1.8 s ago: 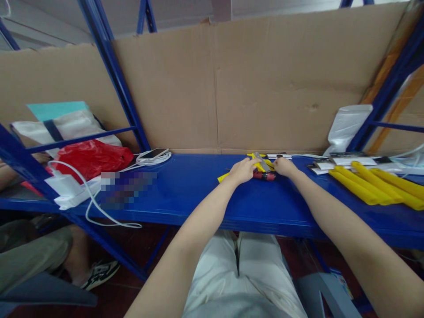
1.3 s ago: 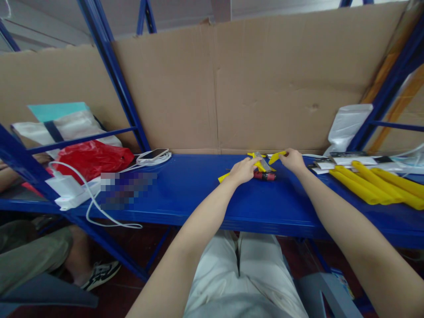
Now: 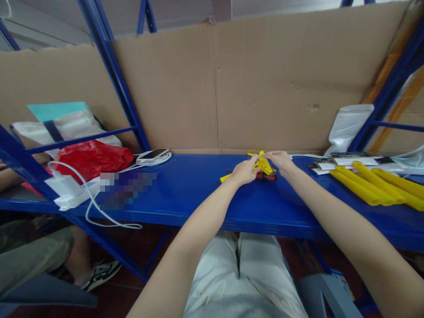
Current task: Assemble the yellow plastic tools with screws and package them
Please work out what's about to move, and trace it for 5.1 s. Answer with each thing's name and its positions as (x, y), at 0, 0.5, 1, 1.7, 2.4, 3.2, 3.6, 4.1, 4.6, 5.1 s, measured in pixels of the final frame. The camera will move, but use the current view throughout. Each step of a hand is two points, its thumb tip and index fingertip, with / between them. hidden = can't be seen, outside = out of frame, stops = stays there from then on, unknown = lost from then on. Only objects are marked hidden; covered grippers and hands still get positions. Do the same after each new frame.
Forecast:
right hand: (259, 155)/(262, 158) (259, 155)/(264, 157) (264, 155)/(266, 156) (264, 159)/(264, 159) (290, 162)/(283, 159) (287, 165)/(285, 167) (278, 170)/(276, 173) (279, 167)/(278, 169) (279, 169)/(278, 173) (277, 169)/(277, 173)

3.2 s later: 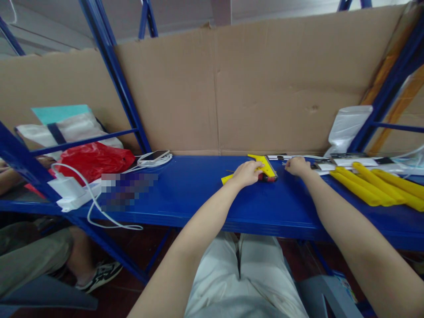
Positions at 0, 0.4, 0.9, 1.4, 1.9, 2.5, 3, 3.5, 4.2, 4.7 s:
yellow plastic clamp plate: (267, 168) (267, 168) (267, 168) (267, 168) (267, 168) (267, 170) (267, 170) (261, 162) (260, 162) (260, 166)
left hand: (261, 170)/(264, 166) (260, 172)/(264, 168) (261, 172)/(264, 168) (261, 172)/(264, 168) (261, 172)/(264, 168) (260, 172)/(264, 168) (261, 171)/(264, 168) (256, 166)/(257, 161) (252, 168)/(255, 156) (251, 171)/(255, 159)
right hand: (287, 166)/(286, 168) (278, 171)/(277, 174) (280, 168)/(278, 170) (279, 170)/(278, 174) (277, 171)/(277, 174) (263, 160)/(263, 162) (261, 160)/(264, 154) (258, 161)/(260, 164) (259, 162)/(260, 165) (257, 162)/(256, 165)

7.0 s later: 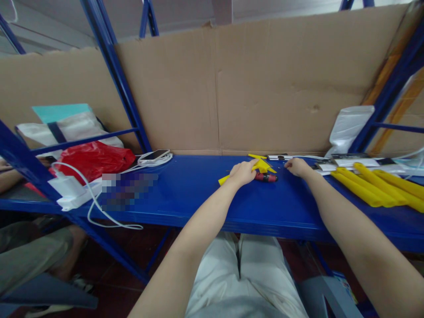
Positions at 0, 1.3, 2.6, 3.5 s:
yellow T-shaped scraper: (225, 179) (242, 177) stops
left hand: (253, 171)/(257, 159) (254, 166)/(254, 163) (257, 163)/(256, 160) (257, 162)/(256, 159)
right hand: (289, 167)/(284, 168) (259, 159)/(261, 157) (260, 156)/(262, 149) (259, 154)/(262, 149)

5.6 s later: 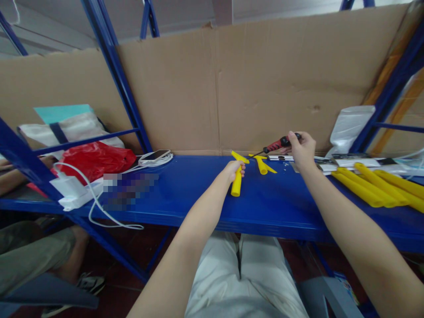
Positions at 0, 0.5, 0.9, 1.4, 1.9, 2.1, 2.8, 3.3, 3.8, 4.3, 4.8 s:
right hand: (287, 130)/(287, 131) (288, 130)/(287, 130) (287, 130)/(286, 131) (288, 130)/(287, 131) (286, 135)/(287, 131) (286, 134)/(288, 131) (291, 129)/(297, 138) (291, 133)/(287, 137) (289, 140)/(283, 137) (285, 141)/(282, 140) (285, 134)/(288, 140)

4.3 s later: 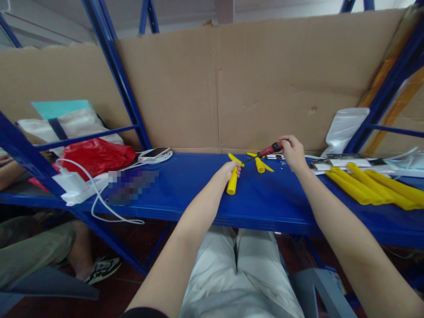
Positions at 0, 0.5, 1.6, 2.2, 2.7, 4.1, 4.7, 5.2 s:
right hand: (282, 141)/(279, 140) (282, 134)/(285, 141) stops

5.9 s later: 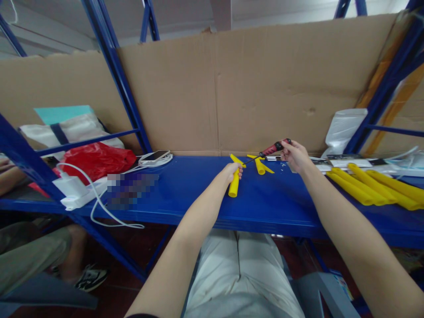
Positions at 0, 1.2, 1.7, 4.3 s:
yellow T-shaped scraper: (235, 179) (236, 178) (236, 176) (241, 173)
yellow plastic clamp plate: (238, 161) (236, 158) (233, 157) (240, 152)
red and black screwdriver: (272, 149) (273, 152) (271, 157) (255, 173)
left hand: (240, 164)/(242, 164) (242, 163)/(241, 163) (239, 162)/(239, 161) (245, 162)/(241, 152)
right hand: (279, 140)/(283, 143) (281, 140)/(289, 147) (276, 143)/(282, 151) (285, 169)/(283, 170)

